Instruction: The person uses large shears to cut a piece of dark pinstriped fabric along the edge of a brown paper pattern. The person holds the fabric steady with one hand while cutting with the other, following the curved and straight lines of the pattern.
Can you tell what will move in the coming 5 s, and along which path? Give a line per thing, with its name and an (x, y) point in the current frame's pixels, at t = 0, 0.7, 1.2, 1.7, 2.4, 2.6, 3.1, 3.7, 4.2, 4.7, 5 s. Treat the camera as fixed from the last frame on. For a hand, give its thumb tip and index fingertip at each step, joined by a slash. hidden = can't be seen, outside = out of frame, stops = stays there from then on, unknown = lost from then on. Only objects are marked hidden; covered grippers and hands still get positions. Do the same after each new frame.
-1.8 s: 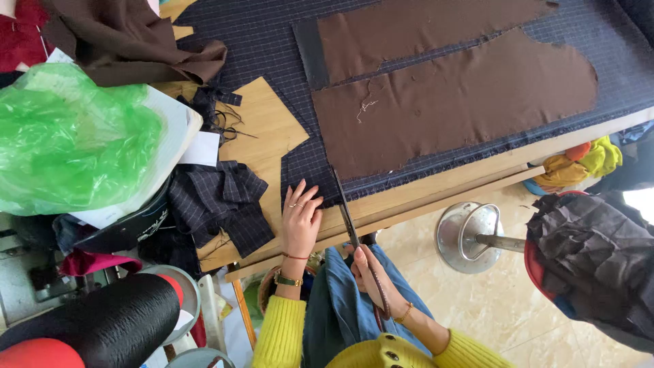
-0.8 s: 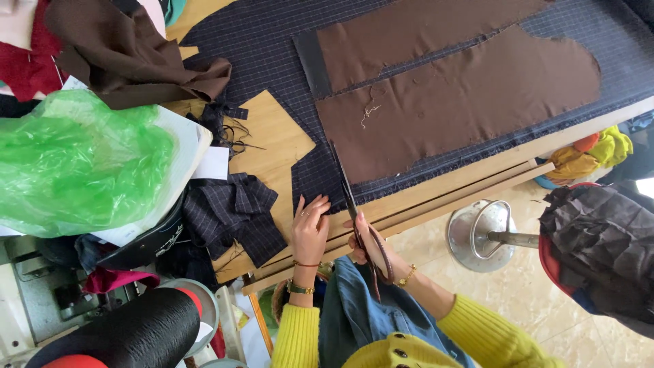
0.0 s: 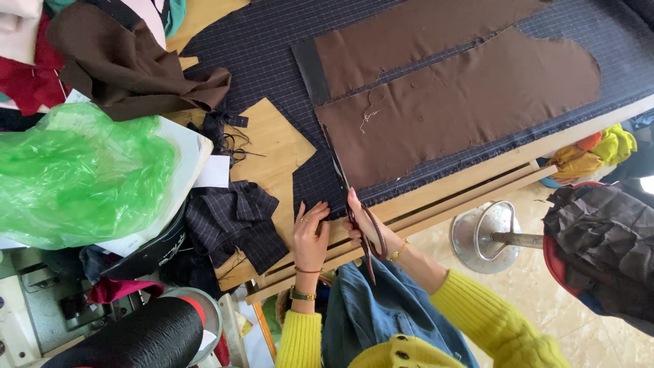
large tailor's shears: (347, 199) (341, 176) (337, 167) (333, 152) (320, 123) (315, 107) (315, 106) (366, 179) (547, 238) outside outside
dark pinstriped fabric: (429, 63) (431, 63) (433, 64) (436, 68) (436, 68) (437, 68) (437, 66) (432, 64) (407, 69) stops
left hand: (325, 219)/(330, 211) (324, 219)/(329, 213) (325, 221)/(331, 215) (325, 221)/(331, 216) (323, 219)/(330, 218) (322, 219)/(330, 217) (323, 220)/(330, 219) (307, 217)/(308, 206) (401, 184)/(377, 171) (534, 146)/(524, 118) (564, 135)/(562, 104)
right hand: (349, 194)/(340, 215) (339, 167)/(336, 191) (333, 153)/(331, 177) (328, 138)/(330, 164) (316, 104)/(322, 135) (312, 89)/(319, 123) (308, 88)/(314, 120) (368, 178)/(370, 200) (563, 244)/(531, 250) outside/(638, 192) outside/(653, 166)

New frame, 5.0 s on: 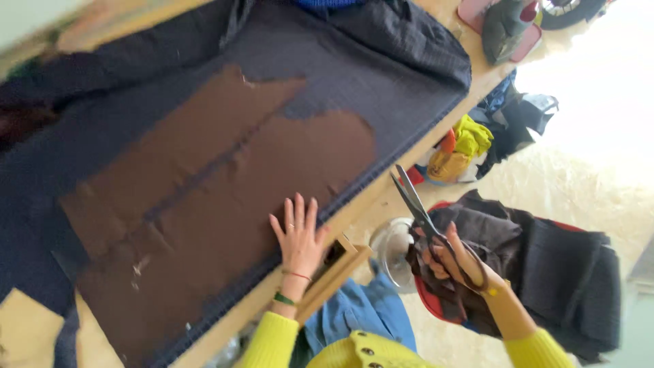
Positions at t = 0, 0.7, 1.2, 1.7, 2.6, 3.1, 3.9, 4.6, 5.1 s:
large tailor's shears: (431, 230) (428, 202) (429, 193) (430, 193) (437, 191) (433, 191) (429, 203) (376, 190) (373, 186)
dark pinstriped fabric: (220, 162) (220, 162) (220, 162) (220, 162) (220, 162) (220, 162) (233, 155) (245, 145) (246, 138)
left hand: (328, 225)/(313, 199) (392, 194)/(386, 162) (395, 189)/(391, 160) (394, 187)/(391, 160) (385, 166)/(381, 161) (389, 165)/(381, 161) (373, 158)/(376, 147) (367, 149)/(366, 139) (368, 152)/(369, 144)
right hand: (453, 221)/(414, 232) (440, 201)/(425, 216) (435, 194)/(435, 211) (432, 195)/(436, 211) (444, 185)/(443, 210) (436, 186)/(439, 209) (438, 199)/(423, 222) (379, 190)/(363, 204) (377, 183)/(360, 199)

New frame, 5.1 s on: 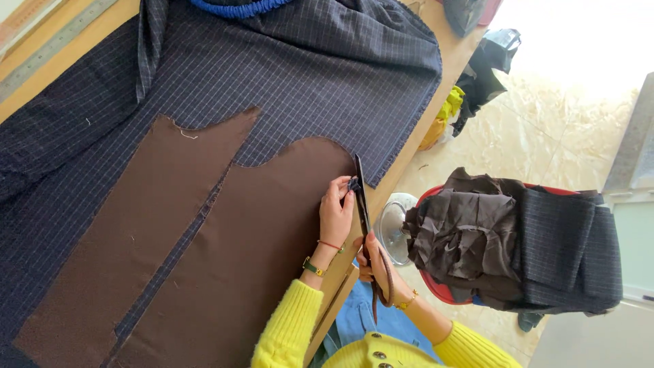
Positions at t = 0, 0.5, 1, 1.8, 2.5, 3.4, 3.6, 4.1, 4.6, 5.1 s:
large tailor's shears: (367, 233) (371, 230) (377, 223) (384, 214) (395, 198) (402, 182) (399, 176) (400, 171) (396, 157) (396, 149)
left hand: (351, 192)/(350, 181) (356, 189)/(355, 178) (348, 169)/(345, 149) (342, 168)/(344, 146) (340, 169)/(336, 141) (341, 168)/(331, 140) (341, 167)/(331, 138) (342, 167)/(330, 138) (343, 167)/(321, 137) (342, 167)/(322, 137)
right hand: (371, 232)/(356, 249) (373, 230)/(361, 246) (380, 229)/(371, 246) (386, 215)/(379, 232) (398, 203)/(401, 218) (403, 186)/(411, 198) (397, 177)/(407, 189) (401, 174)/(409, 185) (396, 159)/(406, 170) (399, 151)/(409, 160)

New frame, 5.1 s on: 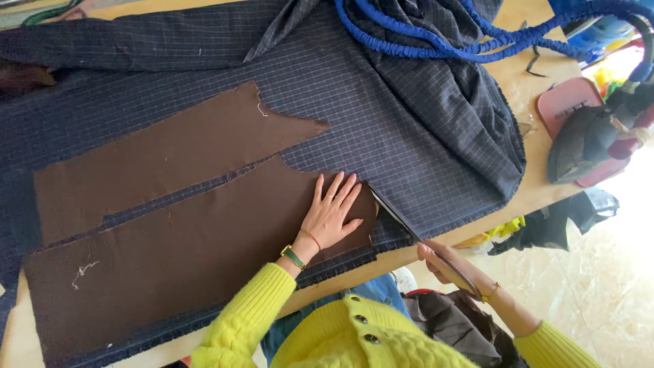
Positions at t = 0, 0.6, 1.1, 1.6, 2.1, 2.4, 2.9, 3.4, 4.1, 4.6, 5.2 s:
large tailor's shears: (418, 239) (415, 233) (420, 218) (422, 210) (419, 199) (419, 195) (406, 184) (407, 179) (391, 168) stops
left hand: (361, 220)/(362, 185) (362, 222)/(360, 184) (361, 214)/(348, 176) (360, 214)/(348, 177) (360, 214)/(345, 176) (358, 213)/(338, 175) (350, 208)/(327, 173) (347, 207)/(322, 173) (338, 205)/(312, 173) (314, 196)/(288, 170) (305, 193)/(285, 168)
right hand: (419, 242)/(422, 256) (417, 234)/(421, 251) (421, 219)/(432, 235) (422, 211)/(436, 223) (419, 202)/(429, 214) (421, 199)/(431, 210) (404, 189)/(418, 201) (408, 182)/(423, 191) (395, 174)/(415, 173) (387, 173)/(405, 172) (392, 171)/(406, 174)

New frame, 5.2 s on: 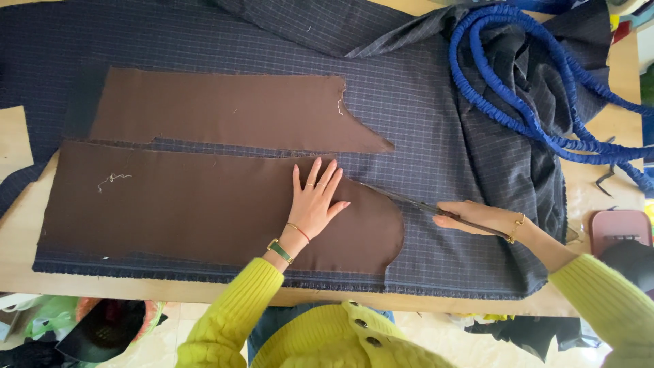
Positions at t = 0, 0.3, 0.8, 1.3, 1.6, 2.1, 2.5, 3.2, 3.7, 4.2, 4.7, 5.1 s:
large tailor's shears: (433, 210) (426, 210) (420, 211) (408, 215) (402, 219) (389, 228) (378, 231) (360, 231) (354, 228) stops
left hand: (349, 201)/(342, 170) (345, 200)/(341, 168) (341, 198)/(339, 166) (331, 191)/(336, 165) (330, 191)/(335, 164) (329, 190)/(327, 169) stops
right hand: (437, 218)/(446, 226) (425, 215)/(434, 223) (416, 219)/(432, 228) (404, 222)/(409, 225) (400, 223)/(411, 238) (381, 233)/(394, 236) (376, 235)/(382, 252) (356, 233)/(359, 252) (348, 229)/(350, 246) (354, 226)/(352, 245) (358, 229)/(354, 245) (361, 226)/(356, 247)

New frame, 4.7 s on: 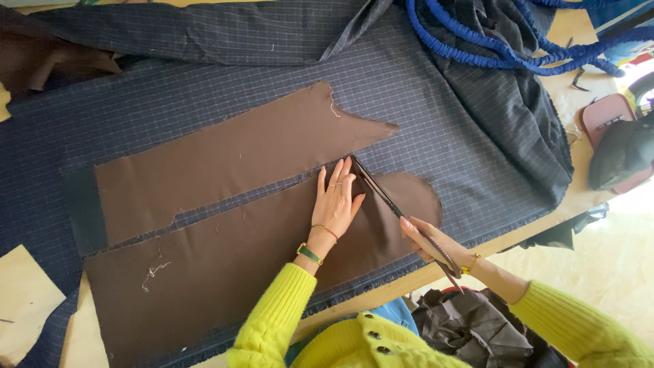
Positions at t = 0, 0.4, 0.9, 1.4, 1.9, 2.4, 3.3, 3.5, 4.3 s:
large tailor's shears: (401, 216) (398, 214) (415, 209) (425, 149) (404, 130) (404, 126) (384, 136) (380, 138) (362, 152)
left hand: (364, 194)/(354, 179) (363, 195)/(354, 179) (366, 195)/(356, 174) (376, 192)/(360, 169) (379, 193)/(361, 167) (379, 192)/(361, 167) (378, 193)/(363, 166) (378, 193)/(362, 166) (312, 207)/(287, 198)
right hand: (404, 217)/(407, 233) (403, 213)/(407, 233) (418, 210)/(410, 211) (429, 154)/(450, 161) (418, 134)/(418, 138) (411, 136)/(421, 127) (397, 144)/(389, 141) (390, 143)/(392, 141) (370, 154)/(380, 155)

